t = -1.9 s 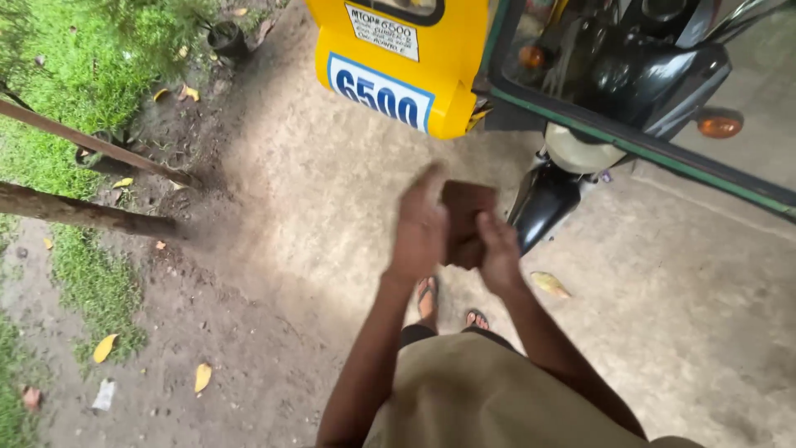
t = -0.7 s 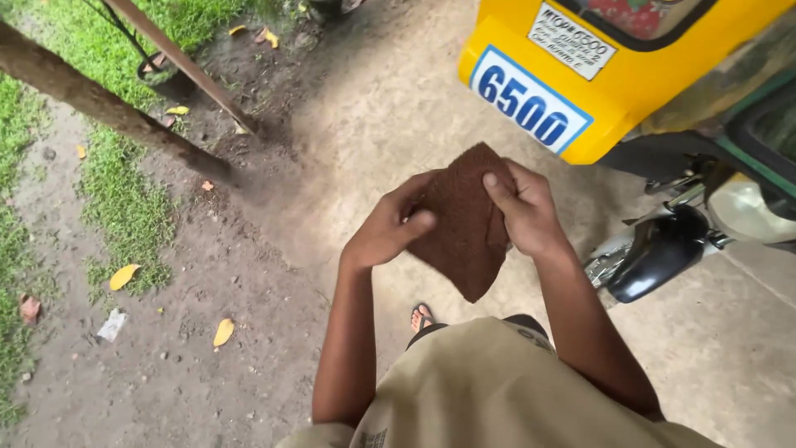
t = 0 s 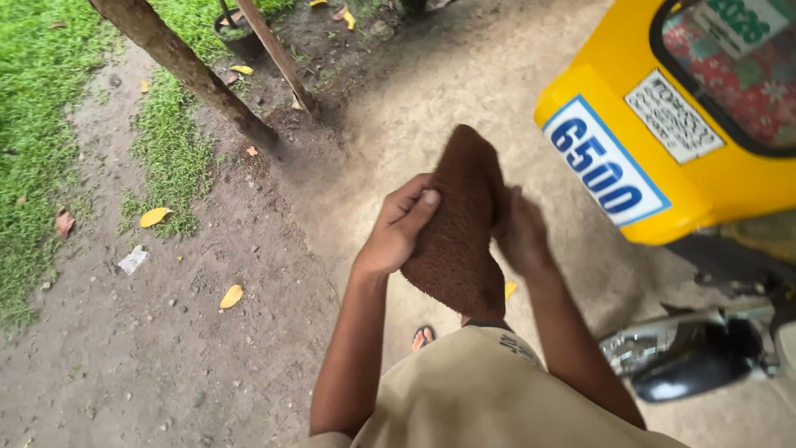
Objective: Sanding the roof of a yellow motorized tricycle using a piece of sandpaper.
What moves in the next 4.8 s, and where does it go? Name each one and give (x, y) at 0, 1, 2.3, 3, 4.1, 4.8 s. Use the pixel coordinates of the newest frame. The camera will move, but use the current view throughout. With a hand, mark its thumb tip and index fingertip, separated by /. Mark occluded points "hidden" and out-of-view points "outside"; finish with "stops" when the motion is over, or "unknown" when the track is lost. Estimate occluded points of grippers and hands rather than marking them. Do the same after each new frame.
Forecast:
brown cloth-like sanding sheet: (460, 227) (345, 224) (384, 184) (410, 262) (381, 151) (481, 165)
left hand: (436, 195)/(451, 193) (288, 17)/(339, 25) (382, 155)/(406, 143) (424, 215)/(452, 208) (337, 78)/(361, 56) (475, 137)/(502, 104)
right hand: (523, 208)/(499, 211) (350, 204)/(353, 202) (401, 173)/(401, 171) (431, 250)/(427, 243) (397, 139)/(405, 128) (494, 180)/(498, 164)

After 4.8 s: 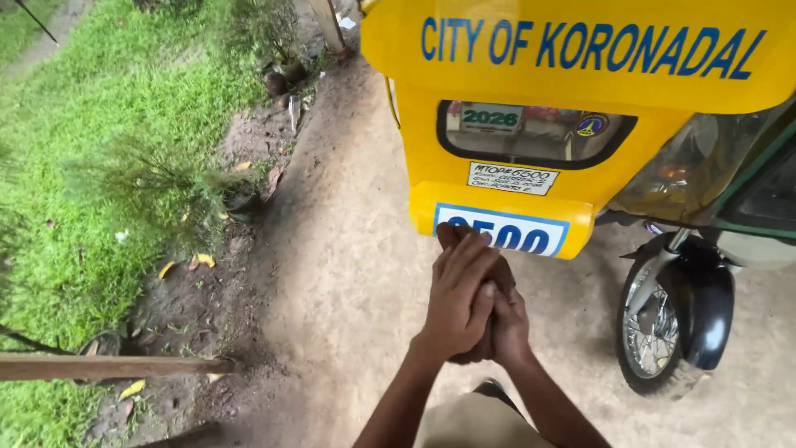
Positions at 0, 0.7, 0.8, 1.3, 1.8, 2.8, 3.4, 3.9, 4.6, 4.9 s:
brown cloth-like sanding sheet: (483, 286) (553, 125) (554, 134) (460, 135) (374, 135) outside (501, 46) outside outside outside
left hand: (477, 281)/(479, 244) (333, 0)/outside (329, 11)/outside (324, 10)/outside (323, 5)/outside (414, 20)/outside (335, 56)/(332, 16) (148, 72)/(133, 42) outside outside
right hand: (493, 286)/(484, 267) (565, 112)/(590, 103) (533, 114)/(553, 106) (433, 119)/(450, 111) (333, 125)/(349, 114) (733, 122)/(763, 100) (439, 65)/(451, 48) outside outside outside

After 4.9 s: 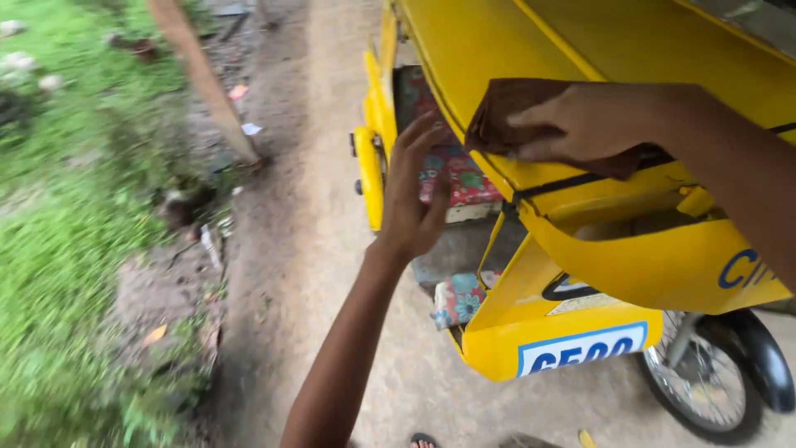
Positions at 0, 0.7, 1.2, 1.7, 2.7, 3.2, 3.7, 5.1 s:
brown cloth-like sanding sheet: (560, 124) (514, 119) (480, 70) (461, 5) outside outside outside outside
left hand: (438, 176)/(439, 128) (507, 116)/(516, 79) (470, 62)/(470, 40) outside outside outside outside outside
right hand: (530, 147)/(517, 111) (501, 138)/(502, 103) (467, 77)/(474, 41) (456, 5)/outside outside outside outside outside

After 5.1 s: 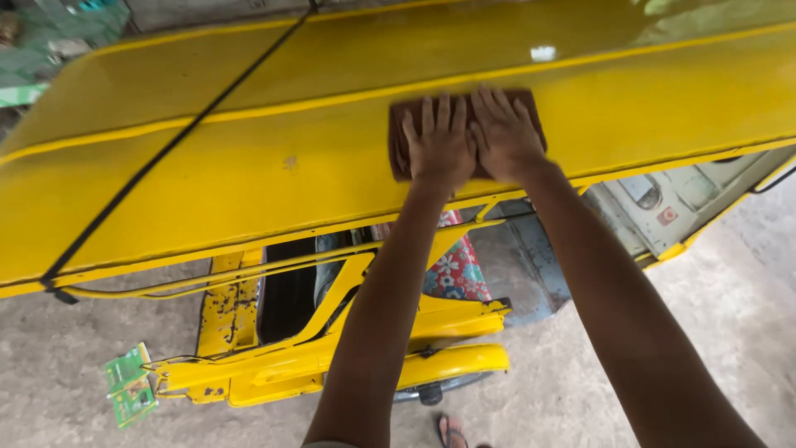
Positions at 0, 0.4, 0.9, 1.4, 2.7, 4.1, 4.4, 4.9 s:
brown cloth-like sanding sheet: (466, 134) (465, 75) (462, 37) (480, 44) (454, 122) (480, 40) (478, 80) (487, 157)
left hand: (469, 132)/(460, 98) (468, 62)/(458, 46) (462, 29)/(454, 12) (477, 45)/(469, 22) (451, 117)/(447, 92) (477, 38)/(475, 20) (474, 78)/(472, 56) (488, 157)/(487, 125)
right hand: (474, 127)/(476, 96) (469, 59)/(465, 45) (468, 24)/(461, 8) (488, 33)/(478, 14) (457, 112)/(456, 84) (480, 31)/(480, 13) (476, 76)/(476, 52) (491, 154)/(500, 115)

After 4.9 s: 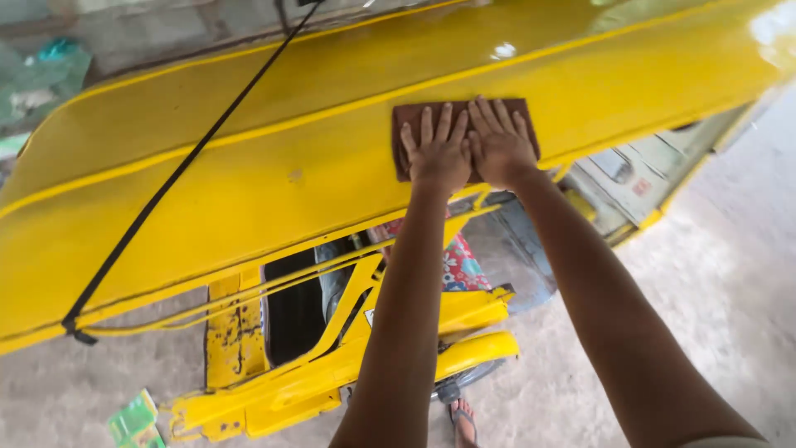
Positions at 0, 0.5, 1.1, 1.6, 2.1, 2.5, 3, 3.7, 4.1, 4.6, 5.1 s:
brown cloth-like sanding sheet: (464, 141) (473, 131) (531, 57) (529, 39) (525, 61) (544, 116) (535, 132) (586, 44) (579, 32) (579, 56) (585, 125)
left hand: (465, 140)/(459, 111) (475, 134)/(474, 104) (532, 52)/(526, 33) (533, 34)/(526, 18) (527, 56)/(523, 39) (548, 123)/(550, 90) (533, 131)/(540, 102) (587, 36)/(581, 18) (577, 30)/(575, 12) (577, 53)/(575, 37) (586, 126)/(592, 99)
right hand: (467, 137)/(470, 100) (480, 129)/(484, 95) (532, 47)/(533, 30) (530, 32)/(532, 12) (532, 54)/(532, 32) (552, 113)/(560, 82) (536, 127)/(548, 99) (586, 35)/(586, 16) (577, 28)/(575, 9) (580, 51)/(582, 31) (590, 121)/(602, 91)

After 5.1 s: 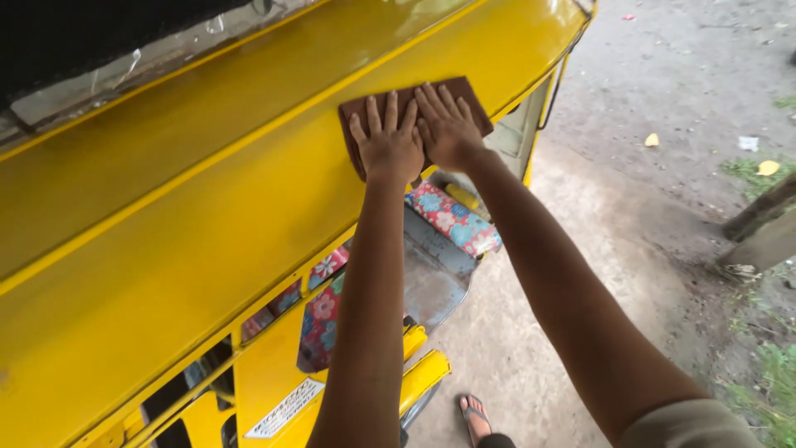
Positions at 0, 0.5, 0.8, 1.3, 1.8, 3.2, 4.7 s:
brown cloth-like sanding sheet: (415, 128) (428, 98) (449, 44) (458, 7) (471, 36) outside (284, 161)
left hand: (416, 130)/(413, 98) (428, 98)/(425, 69) (447, 38)/(439, 19) outside (470, 39)/(461, 18) outside (284, 176)/(258, 153)
right hand: (418, 124)/(419, 88) (427, 91)/(429, 57) (447, 37)/(445, 11) outside (470, 32)/(462, 8) outside (280, 164)/(259, 139)

